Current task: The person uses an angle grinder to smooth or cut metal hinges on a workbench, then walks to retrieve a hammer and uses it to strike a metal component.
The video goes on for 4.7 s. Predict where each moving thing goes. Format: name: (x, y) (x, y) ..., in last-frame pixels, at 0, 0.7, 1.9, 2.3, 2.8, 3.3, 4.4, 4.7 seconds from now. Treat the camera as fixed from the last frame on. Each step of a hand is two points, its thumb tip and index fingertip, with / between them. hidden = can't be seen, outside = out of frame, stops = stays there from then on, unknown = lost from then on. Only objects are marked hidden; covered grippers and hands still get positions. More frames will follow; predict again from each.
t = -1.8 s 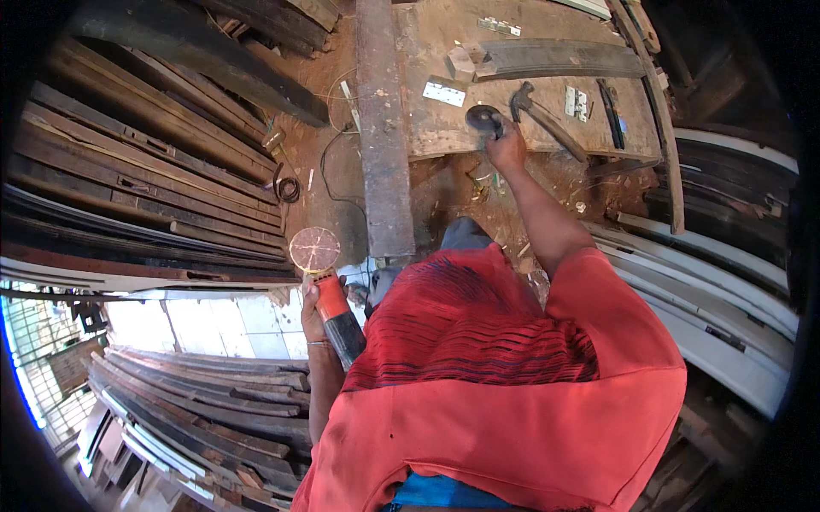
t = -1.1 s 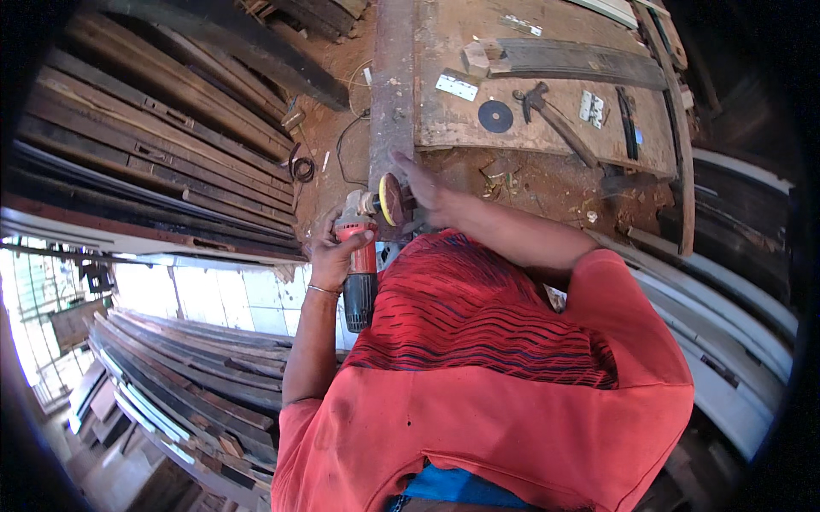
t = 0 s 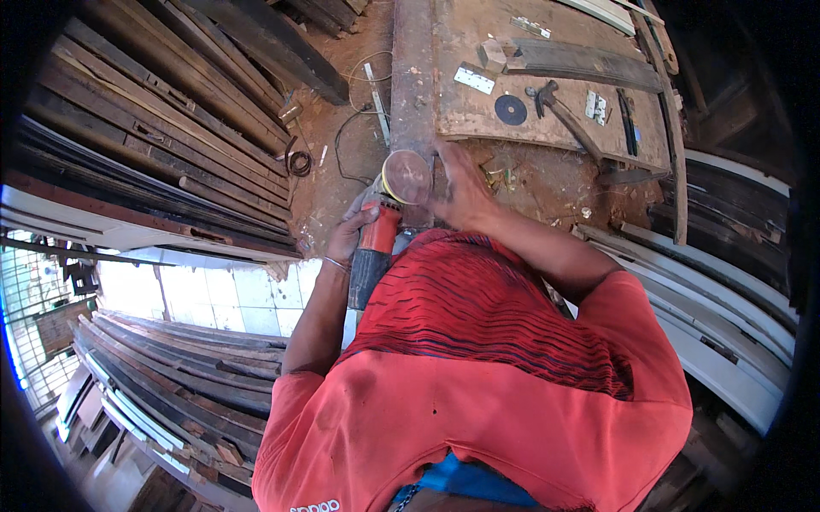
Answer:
red and black angle grinder: (375, 241) (395, 234) (390, 230) stops
round reddish sanding pad with yellow backing: (406, 177) (428, 172) (440, 146) (460, 102) stops
dark cutting disc with orange label: (510, 110) (510, 110) (510, 110) (495, 108) (473, 105) (403, 164) (407, 163) (394, 168)
left hand: (376, 212)/(385, 190) (400, 203)/(401, 183) (390, 199)/(390, 184) (377, 205)/(379, 188) (371, 204)/(377, 182) (371, 199)/(387, 179) (382, 200)/(394, 174) (373, 203)/(384, 176)
right hand: (409, 196)/(434, 138) (433, 204)/(421, 151) (456, 170)/(428, 142) (482, 104)/(504, 84) (490, 107)/(487, 103) (418, 164)/(422, 165) (422, 166)/(425, 178) (506, 103)/(508, 94)

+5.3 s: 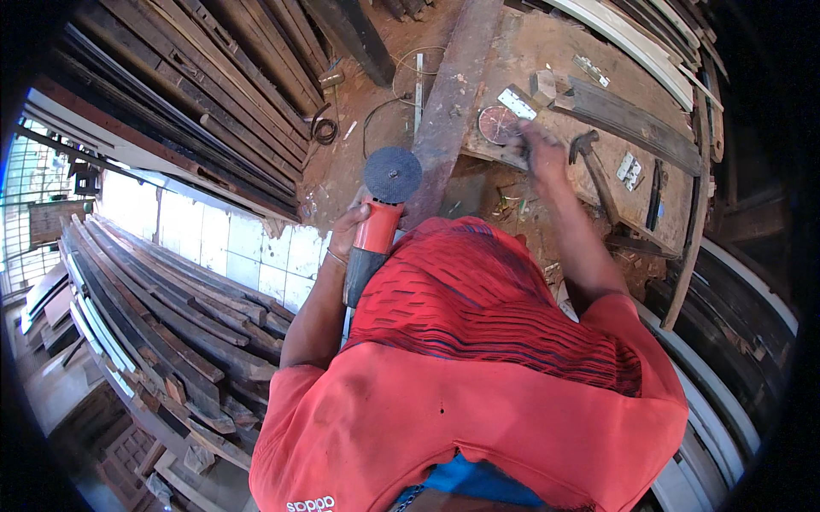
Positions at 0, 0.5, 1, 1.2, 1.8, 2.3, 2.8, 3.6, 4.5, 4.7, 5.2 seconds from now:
red and black angle grinder: (373, 239) (367, 242) (359, 244) (358, 242) (360, 241) (362, 241) (362, 238) (358, 238) stops
dark cutting disc with orange label: (392, 174) (395, 181) (386, 186) (386, 188) (390, 188) (392, 187) (393, 186) (392, 183) (391, 184) (389, 186) (386, 190)
small metal lock nut: hidden (435, 168) (391, 191) (393, 191) (395, 191) (396, 190) (397, 188) (399, 181) (393, 186) (387, 189) (400, 189)
right hand: (521, 125)/(515, 126) (443, 165)/(437, 162) (401, 205)/(389, 179) (403, 206)/(392, 182) (403, 204)/(397, 178) (403, 204)/(397, 181) (398, 205)/(401, 177) (380, 228)/(408, 197) (388, 205)/(411, 184) (381, 210)/(401, 183) (387, 199)/(403, 181)

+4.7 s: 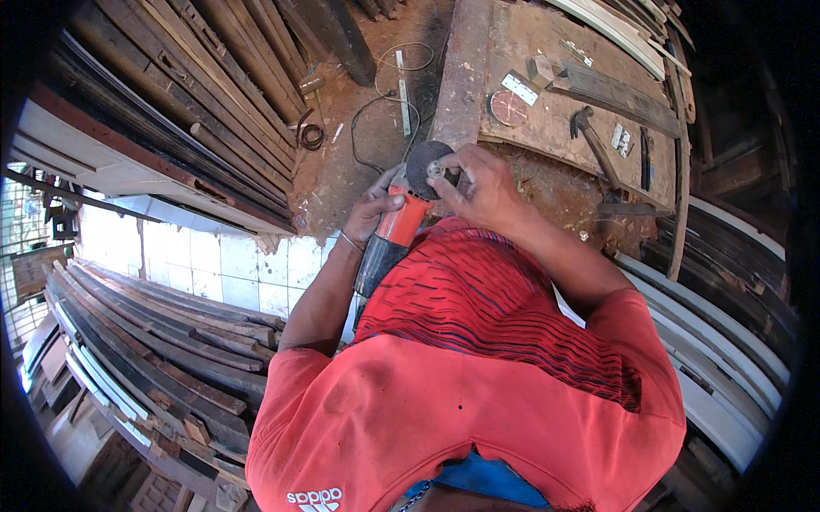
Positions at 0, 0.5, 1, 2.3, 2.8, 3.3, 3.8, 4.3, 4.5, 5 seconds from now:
red and black angle grinder: (398, 227) (397, 228) (390, 227) (282, 206) (57, 317) (102, 374) (276, 287) (329, 265) (331, 262) (336, 250)
dark cutting disc with orange label: (430, 169) (434, 172) (428, 171) hidden hidden (58, 370) (243, 257) (311, 240) (312, 237) (317, 223)
small metal lock nut: (436, 170) (438, 172) (434, 172) hidden hidden hidden (243, 256) (296, 240) (312, 236) (317, 222)
black power cord with plug: (354, 125) (354, 125) (354, 125) (354, 125) (423, 252) (452, 266) (472, 256) (423, 166) (431, 167) (427, 132)
left hand: (400, 196)/(411, 166) (402, 202)/(412, 167) (398, 201)/(402, 164) (298, 194)/(228, 151) unknown
right hand: (433, 192)/(449, 164) (437, 181)/(449, 162) (434, 187)/(440, 169) (382, 155)/(350, 166) (436, 253)/(443, 244) (455, 261)/(455, 259) (485, 288)/(488, 285) (410, 188)/(416, 178) (409, 162)/(418, 155) (410, 163)/(416, 161)

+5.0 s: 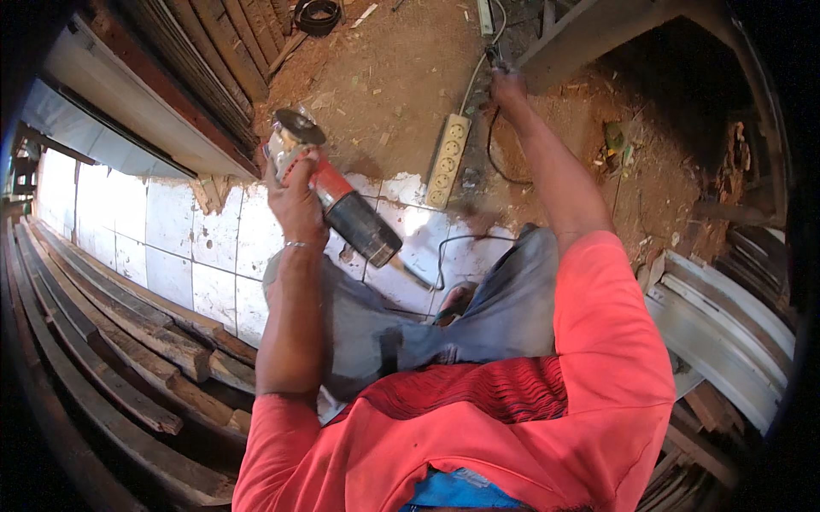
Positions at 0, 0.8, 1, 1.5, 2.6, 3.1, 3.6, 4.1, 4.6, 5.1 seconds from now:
red and black angle grinder: (338, 198) (340, 175) (338, 171) (338, 172) (665, 384) hidden hidden hidden hidden hidden
dark cutting disc with orange label: (300, 125) (306, 112) (304, 106) (307, 108) (647, 10) hidden hidden hidden hidden hidden
black power cord with plug: (493, 58) (452, 154) (455, 164) (456, 166) hidden hidden hidden hidden hidden hidden
left hand: (310, 156)/(295, 142) (320, 136)/(304, 125) (314, 134)/(299, 123) (315, 134)/(298, 124) outside/(450, 162) unknown
right hand: (493, 71)/(498, 73) (446, 165)/(458, 155) (457, 170)/(467, 171) (454, 169)/(460, 168) outside/(626, 345) unknown

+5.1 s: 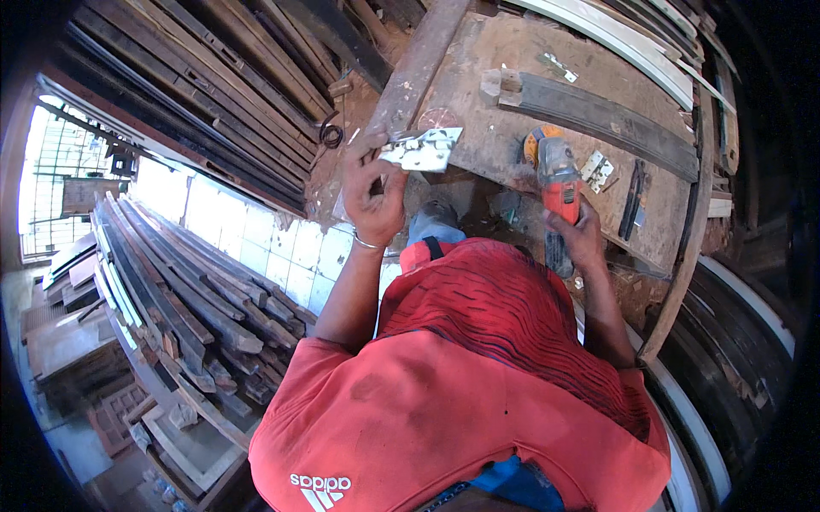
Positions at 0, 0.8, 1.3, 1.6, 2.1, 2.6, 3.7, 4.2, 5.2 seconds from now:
red and black angle grinder: (560, 201) (578, 185) (559, 192) (560, 191) (624, 231) (634, 247) (634, 260) (630, 244) (648, 274)
dark cutting disc with orange label: (541, 145) (579, 127) (568, 135) (562, 134) (639, 175) (656, 198) (656, 215) (641, 189) (670, 225)
shiny metal door hinge: (422, 150) (449, 52) (466, 72) (514, 85) (509, 95) (588, 162) (606, 201) stops
grey wooden plank with notched end: (600, 116) (600, 116) (600, 116) (600, 116) (600, 116) (600, 116) (558, 55) (484, 60) (493, 69)
left hand: (407, 168)/(398, 167) (431, 70)/(435, 68) (457, 80)/(462, 82) (506, 85)/(503, 80) (494, 89)/(494, 81) (571, 170)/(582, 168) (547, 98)/(530, 51) (501, 97)/(465, 67) (595, 206)/(592, 198)
right hand: (547, 213)/(554, 192) (569, 187)/(573, 179) (589, 188)/(563, 186) (589, 186)/(565, 187) (654, 227)/(631, 218) (666, 246)/(644, 235) (664, 261)/(642, 248) (658, 235)/(635, 228) (676, 272)/(658, 259)

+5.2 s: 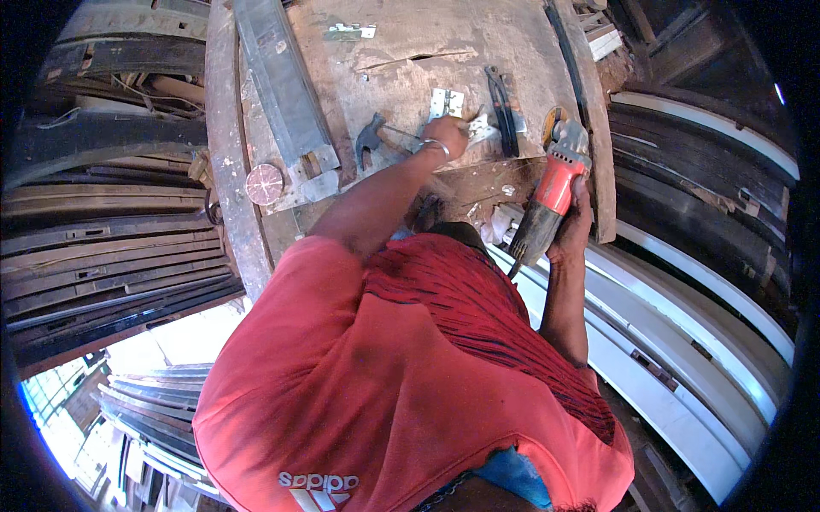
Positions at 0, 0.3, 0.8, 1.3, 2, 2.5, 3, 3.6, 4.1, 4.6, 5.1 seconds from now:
red and black angle grinder: (553, 192) (547, 180) (468, 156) (441, 162) (366, 171) (371, 161) (379, 156) (380, 153) (365, 149) (363, 150) (369, 144)
dark cutting disc with orange label: (553, 128) (544, 119) (436, 90) (404, 100) (311, 135) (318, 122) (327, 113) (329, 111) (318, 104) stops
shiny metal door hinge: (478, 128) (378, 138) (293, 192) (270, 173) (320, 171) (334, 173) (312, 157) (322, 153) (308, 159) stops
left hand: (469, 139)/(463, 130) (365, 136)/(366, 123) (292, 196)/(294, 183) (274, 172)/(276, 158) (312, 159)/(314, 141) (344, 188)/(336, 163) (309, 155)/(304, 152) (315, 156)/(306, 156) (385, 188)/(368, 144) (388, 189)/(364, 143) (361, 203)/(346, 160)
right hand: (584, 177)/(559, 168) (577, 166)/(547, 158) (493, 128)/(467, 132) (459, 134)/(439, 140) (364, 148)/(359, 157) (371, 132)/(362, 146) (385, 123)/(370, 137) (387, 115)/(370, 134) (378, 115)/(357, 129) (360, 121)/(362, 131) (354, 140)/(362, 140)

